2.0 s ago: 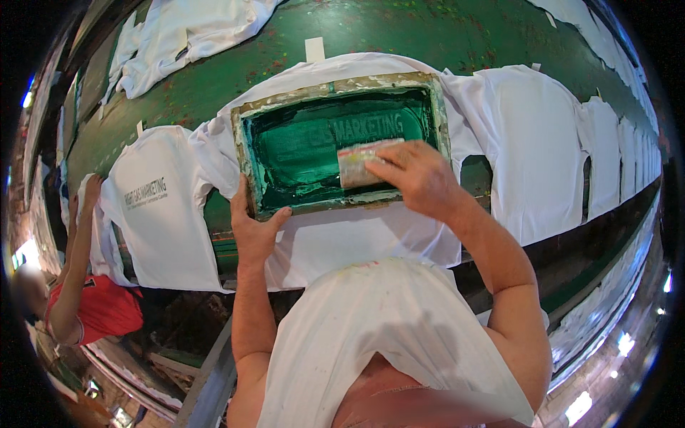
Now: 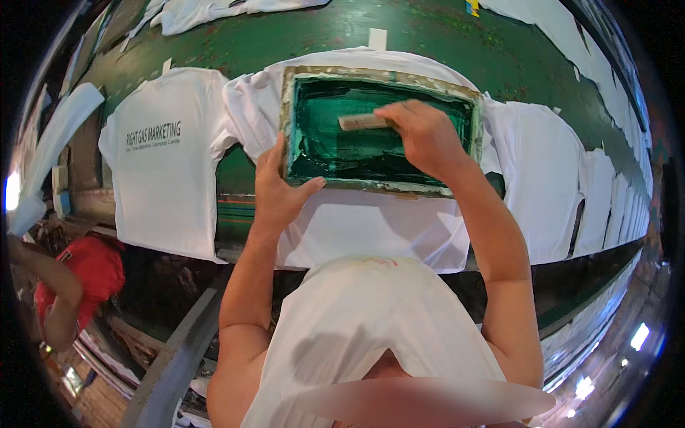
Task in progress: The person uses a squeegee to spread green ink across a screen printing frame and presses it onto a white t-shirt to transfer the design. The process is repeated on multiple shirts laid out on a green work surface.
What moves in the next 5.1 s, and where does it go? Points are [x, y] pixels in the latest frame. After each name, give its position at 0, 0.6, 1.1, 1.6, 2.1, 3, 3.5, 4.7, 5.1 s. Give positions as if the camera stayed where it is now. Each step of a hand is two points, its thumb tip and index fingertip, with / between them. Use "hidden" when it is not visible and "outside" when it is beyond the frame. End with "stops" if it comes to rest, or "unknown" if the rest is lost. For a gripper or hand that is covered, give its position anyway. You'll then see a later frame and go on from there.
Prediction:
wooden screen printing frame with green mesh: [382, 131] [382, 131] [382, 131] [382, 131] [382, 131] [382, 131] [382, 131] [532, 228] [526, 216]
paint-stained squeegee: [369, 121] [354, 114] [436, 134] [413, 144] [328, 114] [432, 166] [429, 178] [546, 278] [537, 268]
left hand: [318, 184]/[280, 136] [326, 174]/[286, 125] [309, 164]/[275, 119] [311, 169]/[271, 124] [319, 179]/[280, 130] [301, 158]/[267, 126] [281, 134]/[265, 122] [501, 239]/[493, 213] [504, 210]/[498, 187]
right hand: [406, 138]/[386, 126] [380, 102]/[358, 103] [460, 129]/[443, 127] [436, 145]/[419, 136] [357, 108]/[335, 106] [452, 177]/[441, 164] [462, 171]/[480, 148] [565, 260]/[558, 243] [553, 263]/[552, 250]

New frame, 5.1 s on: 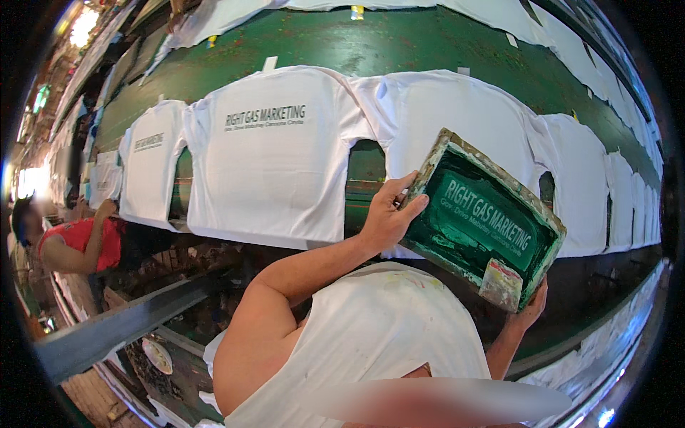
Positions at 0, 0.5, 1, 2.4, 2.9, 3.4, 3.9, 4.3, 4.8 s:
wooden screen printing frame with green mesh: [482, 217] [485, 222] [446, 182] [425, 156] [425, 147] [425, 149] stops
paint-stained squeegee: [501, 286] [496, 279] [483, 227] [467, 192] [465, 188] [467, 188] [467, 192] [461, 194] [461, 191]
left hand: [423, 201]/[415, 175] [431, 202]/[427, 177] [375, 188]/[364, 161] [357, 175]/[346, 152] [366, 165]/[355, 142] [366, 167]/[357, 143] [357, 169]/[348, 146] [348, 167]/[337, 144] [349, 164]/[339, 141]
right hand: [543, 285]/[542, 269] [538, 289]/[534, 274] [521, 216]/[513, 207] [508, 183]/[505, 177] [518, 177]/[511, 171] [515, 178]/[508, 171] [505, 182]/[503, 175] [495, 180]/[495, 170] [495, 174]/[494, 166]

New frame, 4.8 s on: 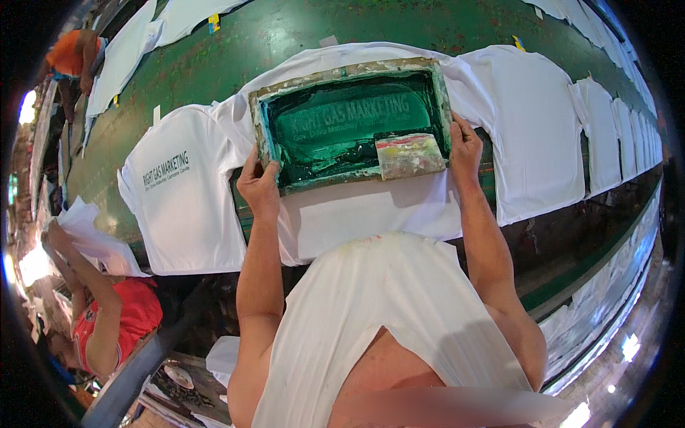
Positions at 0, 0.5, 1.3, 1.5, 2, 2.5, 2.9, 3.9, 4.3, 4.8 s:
paint-stained squeegee: [409, 156] [410, 156] [406, 155] [405, 146] [345, 145] [304, 97] [322, 158] [382, 87] [395, 150] [302, 105]
left hand: [275, 164]/[258, 142] [276, 162]/[260, 142] [275, 157]/[259, 137] [277, 154]/[261, 135] [282, 151]/[269, 131] [311, 179]/[266, 144] [313, 180]/[268, 143] [296, 184]/[254, 145] [299, 189]/[256, 149] [308, 187]/[264, 147]
right hand: [451, 122]/[449, 112] [451, 121]/[449, 111] [426, 171]/[420, 149] [423, 160]/[407, 142] [364, 143]/[348, 137] [327, 99]/[305, 92] [351, 160]/[326, 152] [409, 94]/[386, 83] [412, 155]/[394, 146] [331, 103]/[307, 98]

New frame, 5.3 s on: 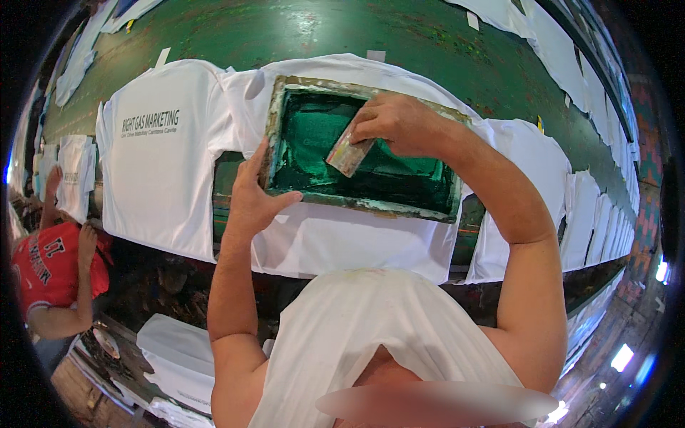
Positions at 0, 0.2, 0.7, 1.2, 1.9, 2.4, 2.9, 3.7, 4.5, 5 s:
wooden screen printing frame with green mesh: [366, 147] [366, 147] [366, 147] [366, 147] [366, 147] [366, 147] [453, 215] [513, 254] [535, 257] [548, 249]
paint-stained squeegee: [353, 148] [393, 154] [410, 187] [310, 117] [420, 175] [408, 202] [470, 281] [517, 302] [538, 303] [554, 288]
left hand: [296, 197]/[264, 139] [292, 199]/[261, 141] [293, 200]/[258, 140] [274, 161]/[264, 135] [272, 145]/[258, 132] [273, 145]/[259, 129] [384, 213]/[370, 178] [495, 256]/[492, 233] [528, 252]/[521, 230] [535, 251]/[533, 228]
right hand: [382, 138]/[357, 140] [420, 151]/[399, 152] [431, 200]/[419, 187] [342, 117]/[324, 109] [442, 181]/[428, 175] [443, 202]/[457, 179] [517, 269]/[511, 251] [538, 294]/[533, 280] [554, 300]/[552, 289] [567, 281]/[562, 271]

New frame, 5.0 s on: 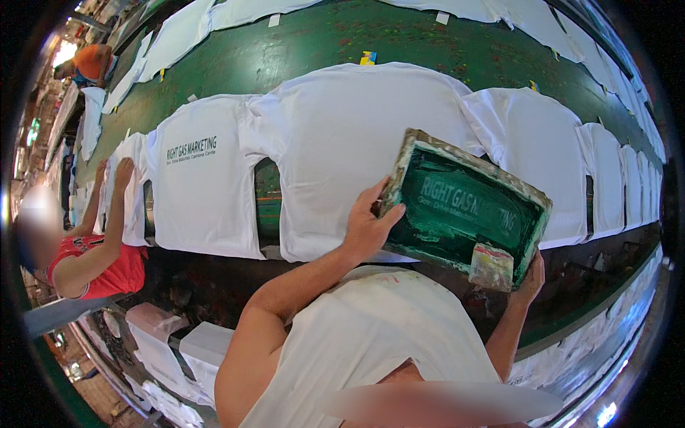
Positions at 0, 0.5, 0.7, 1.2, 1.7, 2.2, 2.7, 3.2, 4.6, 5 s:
wooden screen printing frame with green mesh: [467, 208] [385, 157] [378, 144] [376, 141] [381, 138] [384, 129] [382, 133] stops
paint-stained squeegee: [491, 267] [432, 199] [426, 184] [424, 178] [429, 173] [433, 169] [430, 170] [422, 172] stops
left hand: [399, 209]/[387, 178] [305, 179]/[293, 155] [300, 168]/[289, 146] [300, 166]/[289, 145] [309, 164]/[295, 143] [317, 157]/[302, 135] [311, 158]/[297, 138] [300, 157]/[287, 140] [298, 154]/[288, 136] [297, 152]/[287, 134]
right hand: [541, 257]/[533, 242] [483, 178]/[480, 167] [473, 164]/[473, 152] [471, 158]/[470, 147] [478, 154]/[478, 146] [488, 150]/[488, 142] [478, 151]/[479, 142] [466, 151]/[468, 143] [462, 147]/[464, 141] [460, 145]/[462, 139]

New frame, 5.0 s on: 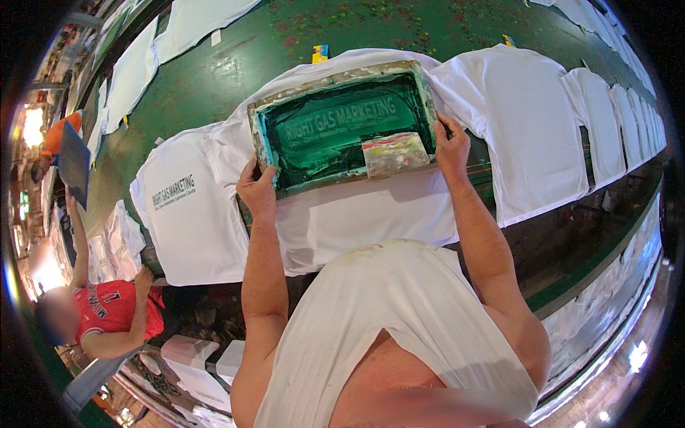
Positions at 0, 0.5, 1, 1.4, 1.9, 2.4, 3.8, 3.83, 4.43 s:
paint-stained squeegee: [395, 155] [389, 141] [343, 139] [302, 105] [338, 162] [351, 121] [292, 138] [296, 141] [400, 129]
left hand: [271, 167]/[258, 151] [308, 178]/[261, 150] [316, 176]/[270, 149] [317, 178]/[270, 150] [312, 181]/[265, 152] [299, 184]/[259, 155] [312, 192]/[265, 160] [312, 192]/[265, 161] [301, 193]/[258, 161]
right hand: [435, 121]/[436, 113] [408, 151]/[392, 137] [359, 135]/[343, 130] [323, 109]/[301, 101] [364, 164]/[335, 158] [371, 125]/[341, 128] [312, 122]/[294, 129] [314, 124]/[297, 133] [425, 130]/[404, 129]

